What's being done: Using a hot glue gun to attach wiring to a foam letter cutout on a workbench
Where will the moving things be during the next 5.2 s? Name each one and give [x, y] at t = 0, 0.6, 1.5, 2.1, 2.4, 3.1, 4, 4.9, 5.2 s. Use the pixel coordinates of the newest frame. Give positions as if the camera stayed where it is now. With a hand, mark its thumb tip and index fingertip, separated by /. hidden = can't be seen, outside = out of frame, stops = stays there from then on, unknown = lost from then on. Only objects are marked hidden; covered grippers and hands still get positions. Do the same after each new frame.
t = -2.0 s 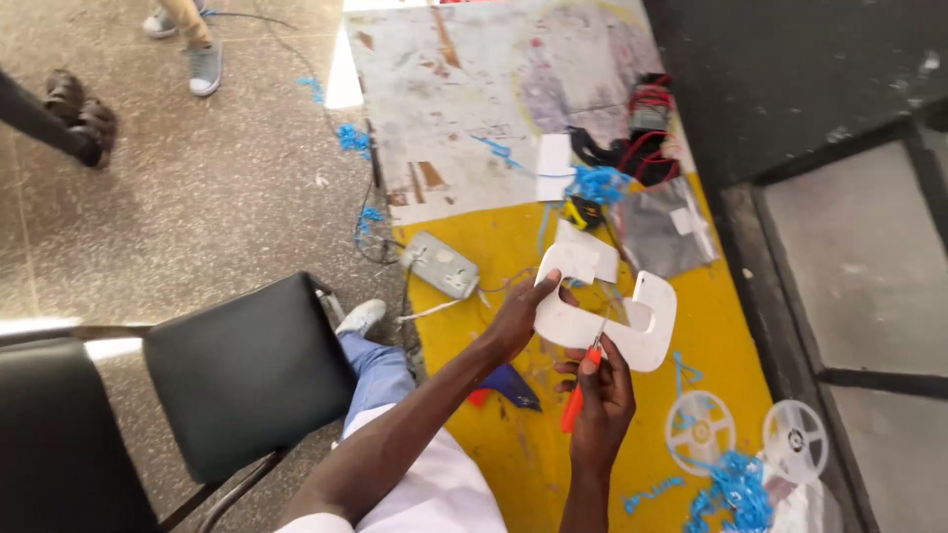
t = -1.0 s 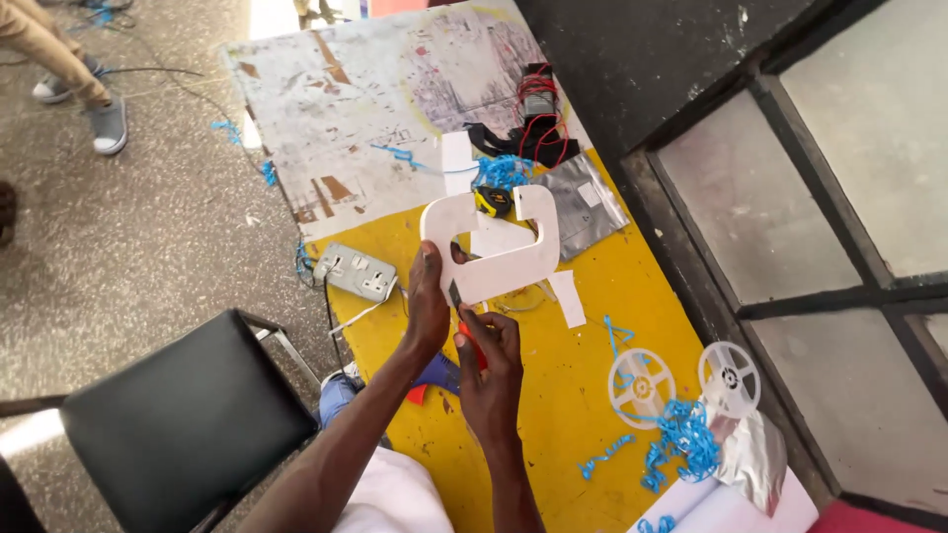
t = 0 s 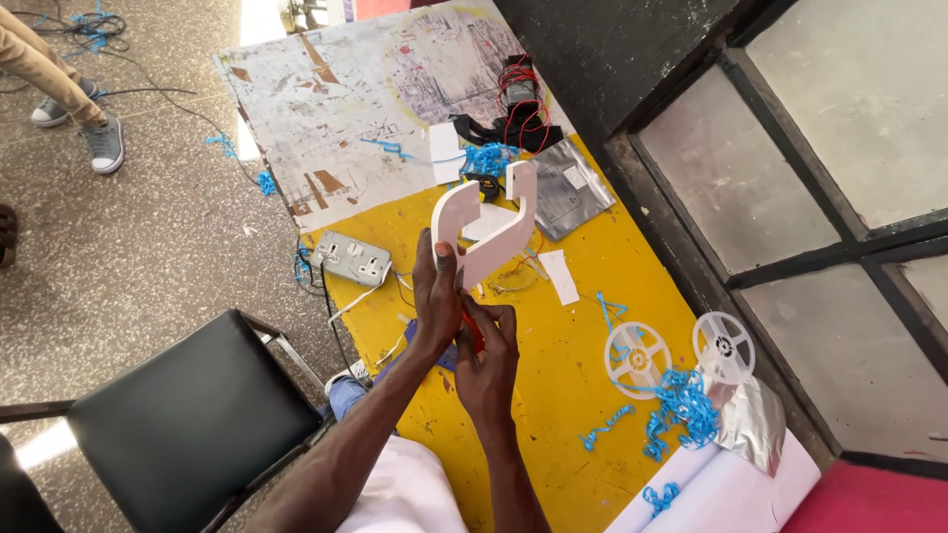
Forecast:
white foam letter C: [490, 246] [474, 238] [502, 248] [525, 253] [533, 252] [542, 265] [576, 271] [601, 262] [624, 271]
orange utility knife: [470, 323] [464, 322] [499, 338] [513, 325] [511, 329] [524, 333] [548, 324] [567, 311] [584, 318]
left hand: [438, 245]/[468, 242] [428, 254]/[451, 253] [447, 241]/[464, 219] [482, 273]/[477, 262] [501, 294]/[491, 276] [500, 302]/[482, 268] [529, 291]/[509, 244] [540, 277]/[544, 233] [567, 292]/[572, 253]
right hand: [463, 325]/[462, 293] [458, 332]/[457, 293] [507, 312]/[520, 291] [496, 286]/[519, 281] [503, 288]/[521, 278] [508, 302]/[531, 296] [536, 299]/[565, 296] [561, 281]/[582, 283] [585, 292]/[600, 295]

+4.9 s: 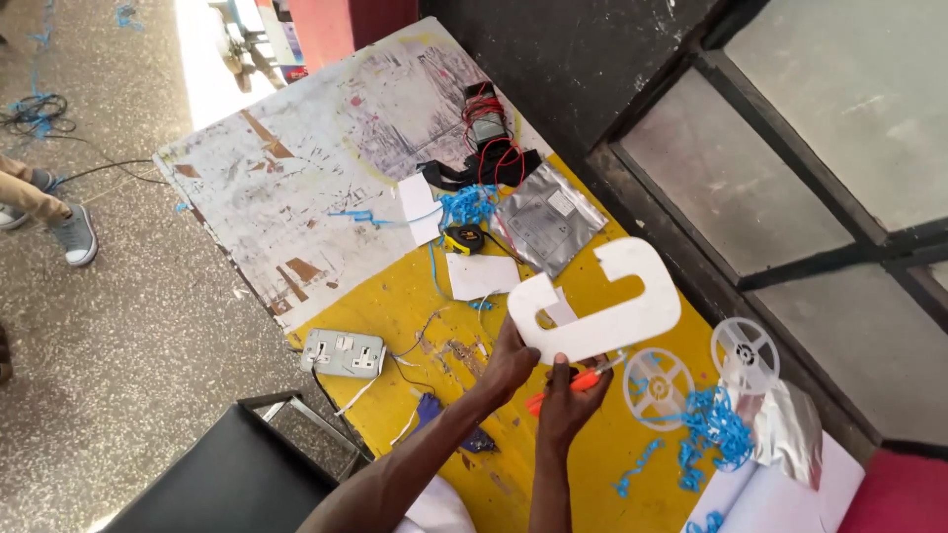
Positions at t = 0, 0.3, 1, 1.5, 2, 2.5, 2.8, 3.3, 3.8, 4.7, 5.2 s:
white foam letter C: [603, 326] [629, 327] [692, 405] [694, 502] outside outside outside [544, 518] [463, 510] [277, 512] [264, 529]
orange utility knife: [576, 385] [595, 385] [694, 467] outside outside [644, 517] [652, 518] [586, 489] [504, 458] [293, 454] [308, 464]
left hand: [541, 353]/[536, 299] [572, 358]/[570, 312] [642, 427]/[639, 406] [650, 500]/[628, 446] [680, 503]/[679, 492] [615, 489]/[612, 490] [609, 489]/[606, 490] [542, 482]/[546, 491] [450, 489]/[453, 484] [243, 486]/[250, 483] [143, 518]/[137, 520]
right hand: [564, 354]/[587, 349] [591, 357]/[608, 355] [672, 463]/[731, 442] [741, 518]/[776, 506] [684, 522]/[700, 495] [627, 510]/[648, 474] [630, 516]/[651, 481] [566, 492]/[583, 462] [481, 467]/[496, 420] [264, 474]/[272, 429] [275, 476]/[285, 432]

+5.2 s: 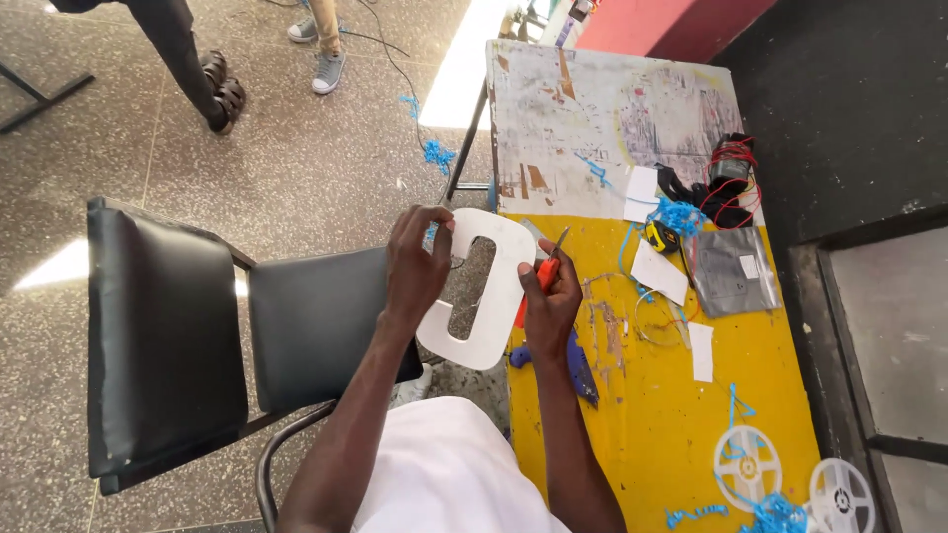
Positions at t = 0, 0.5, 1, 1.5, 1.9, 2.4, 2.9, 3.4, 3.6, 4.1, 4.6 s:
white foam letter C: [496, 293] [481, 312] [425, 380] [314, 415] [260, 452] [286, 436] [252, 436] [270, 384] [285, 383] [324, 402] [335, 385]
orange utility knife: [545, 275] [527, 302] [484, 352] [361, 354] [290, 380] [321, 363] [390, 290] [348, 348] [359, 341] [412, 335] [423, 332]
left hand: [446, 225]/[452, 220] [505, 273]/[495, 288] [444, 337]/[443, 366] [338, 359]/[341, 359] [266, 388]/[272, 396] [294, 381]/[291, 367] [215, 384]/[240, 387] [256, 334]/[289, 380] [242, 335]/[297, 375] [371, 350]/[373, 344] [402, 344]/[397, 340]
right hand: [525, 265]/[541, 245] [507, 292]/[522, 267] [457, 343]/[470, 326] [348, 351]/[338, 331] [267, 377]/[267, 366] [308, 367]/[303, 348] [367, 282]/[365, 268] [305, 355]/[301, 330] [319, 349]/[311, 328] [387, 335]/[369, 329] [400, 336]/[401, 328]

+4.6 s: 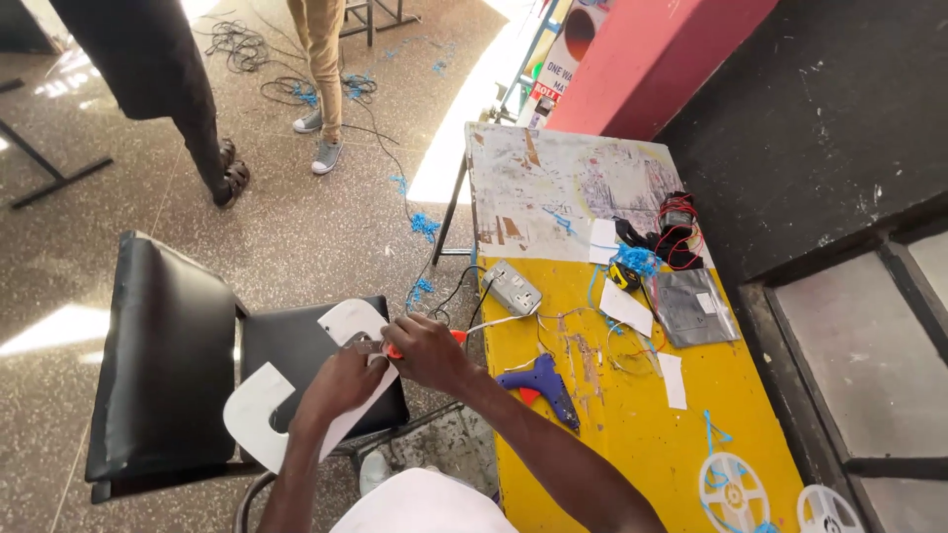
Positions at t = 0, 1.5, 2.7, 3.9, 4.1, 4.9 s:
white foam letter C: [326, 394] [415, 433] [455, 420] [496, 429] [491, 434] [436, 425]
orange utility knife: [409, 346] [497, 396] [552, 441] [588, 449] [580, 455] [546, 435]
left hand: [390, 354]/[385, 356] [469, 405]/[457, 400] [514, 395]/[482, 415] [567, 451]/[542, 441] [557, 450]/[537, 440] [508, 430]/[486, 422]
right hand: [388, 352]/[389, 342] [487, 383]/[489, 377] [541, 402]/[529, 400] [576, 430]/[572, 429] [572, 436]/[570, 429] [532, 409]/[522, 399]

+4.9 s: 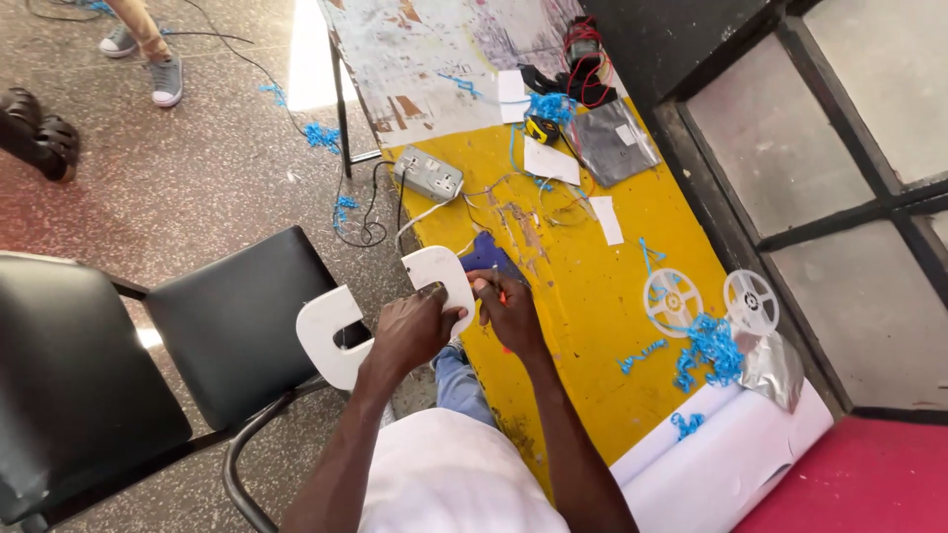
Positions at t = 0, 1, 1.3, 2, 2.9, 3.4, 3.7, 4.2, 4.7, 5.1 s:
white foam letter C: [391, 329] [384, 263] [392, 259] [388, 302] [367, 294] [362, 294] [340, 291] [375, 282] [368, 286] [367, 291]
orange utility knife: [502, 302] [431, 308] [431, 303] [432, 300] [435, 275] [422, 287] [411, 287] [459, 272] [445, 268] [436, 285]
left hand: [463, 310]/[441, 310] [377, 262]/[377, 245] [390, 267]/[395, 266] [371, 290]/[367, 294] [355, 261]/[360, 256] [345, 266]/[351, 281] [331, 262]/[341, 276] [376, 265]/[377, 263] [354, 245]/[352, 237] [352, 266]/[354, 274]
right hand: [481, 282]/[470, 277] [403, 300]/[412, 289] [408, 296]/[417, 290] [405, 299]/[420, 300] [403, 270]/[416, 277] [397, 284]/[402, 276] [386, 280]/[400, 286] [430, 250]/[427, 253] [411, 263]/[410, 262] [398, 277]/[404, 274]

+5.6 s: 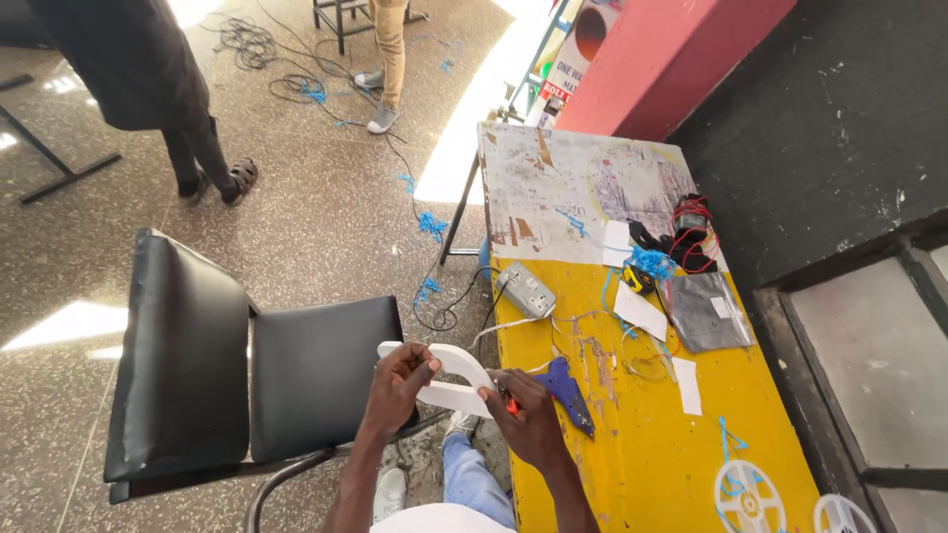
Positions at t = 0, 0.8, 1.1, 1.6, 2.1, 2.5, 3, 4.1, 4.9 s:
white foam letter C: [441, 388] [426, 376] [421, 380] [402, 408] [405, 409] [409, 399] [403, 405] [398, 416] [397, 405]
orange utility knife: [511, 404] [484, 397] [470, 399] [452, 394] [489, 397] [490, 394] [474, 413] [478, 420] [470, 419]
left hand: [438, 361]/[433, 369] [414, 357]/[416, 366] [407, 353]/[406, 348] [386, 387]/[393, 387] [383, 368]/[385, 369] [403, 367]/[397, 360] [386, 379]/[382, 374] [388, 383]/[388, 380] [379, 376]/[384, 381]
right hand: [483, 390]/[483, 381] [453, 388]/[453, 374] [441, 387]/[443, 383] [429, 381]/[448, 397] [465, 371]/[461, 364] [460, 382]/[456, 366] [442, 406]/[437, 388] [444, 411]/[439, 396] [437, 407]/[433, 390]

